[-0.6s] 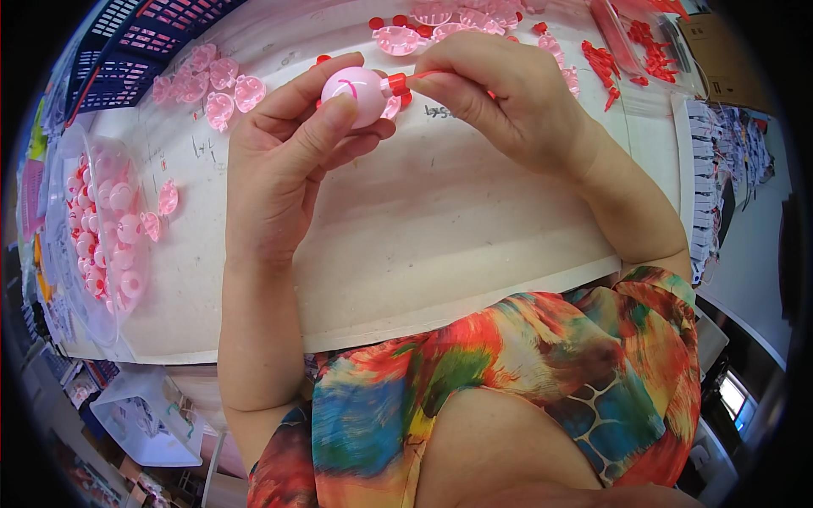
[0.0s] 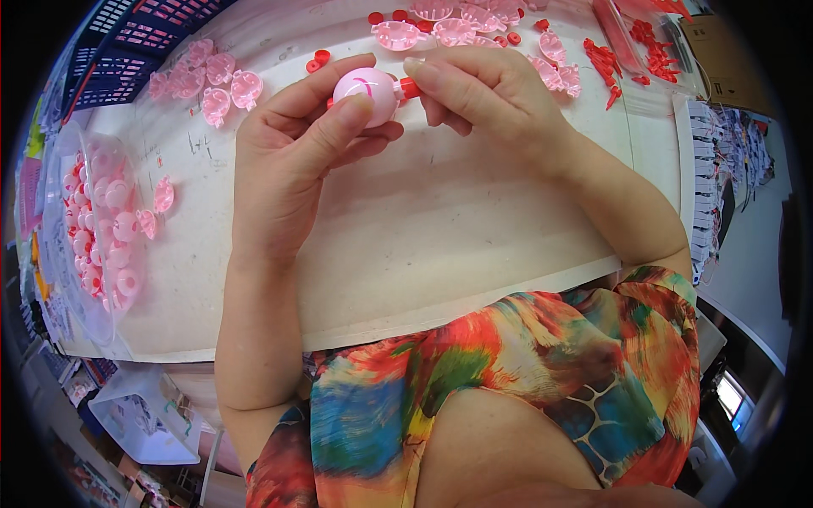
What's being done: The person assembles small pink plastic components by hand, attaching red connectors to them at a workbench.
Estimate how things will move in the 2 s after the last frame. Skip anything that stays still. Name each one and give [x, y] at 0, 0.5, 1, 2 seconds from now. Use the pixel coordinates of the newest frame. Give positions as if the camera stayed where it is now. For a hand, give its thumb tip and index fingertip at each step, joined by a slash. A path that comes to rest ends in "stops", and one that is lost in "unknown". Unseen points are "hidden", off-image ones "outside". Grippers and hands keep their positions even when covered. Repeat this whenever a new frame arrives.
left hand: [357, 91]/[366, 63] [366, 97]/[367, 62] [383, 116]/[381, 78] [108, 174]/[82, 156]
right hand: [419, 81]/[413, 111] [427, 73]/[424, 118] [420, 95]/[431, 122] [407, 109]/[402, 96]

